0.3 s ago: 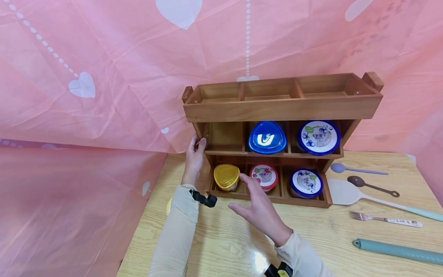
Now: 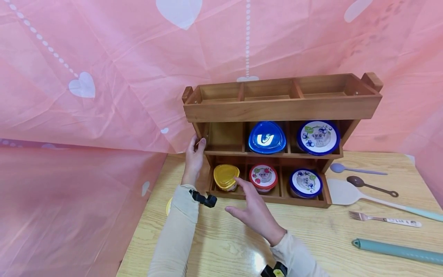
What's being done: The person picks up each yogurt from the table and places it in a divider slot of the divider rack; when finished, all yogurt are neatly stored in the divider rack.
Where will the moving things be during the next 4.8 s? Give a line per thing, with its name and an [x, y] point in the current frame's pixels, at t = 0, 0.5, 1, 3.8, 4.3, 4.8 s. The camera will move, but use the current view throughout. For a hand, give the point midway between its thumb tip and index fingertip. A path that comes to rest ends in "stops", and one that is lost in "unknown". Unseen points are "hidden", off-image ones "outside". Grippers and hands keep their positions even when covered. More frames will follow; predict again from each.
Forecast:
round yogurt cup with yellow-rimmed white lid: [169, 206] [169, 206] [169, 206] [169, 206] [186, 208] [200, 209]
right hand: [237, 193] [230, 195] [221, 196] unknown

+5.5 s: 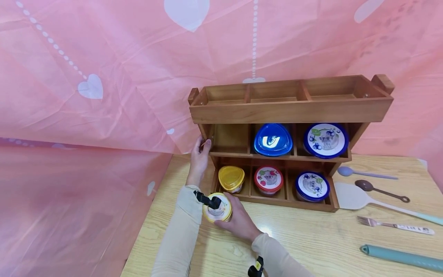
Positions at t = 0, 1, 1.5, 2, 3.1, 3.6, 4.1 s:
round yogurt cup with yellow-rimmed white lid: [217, 209] [235, 194] [237, 175] [232, 160] [225, 138] stops
right hand: [226, 207] [246, 194] [248, 176] [242, 161] [234, 138] stops

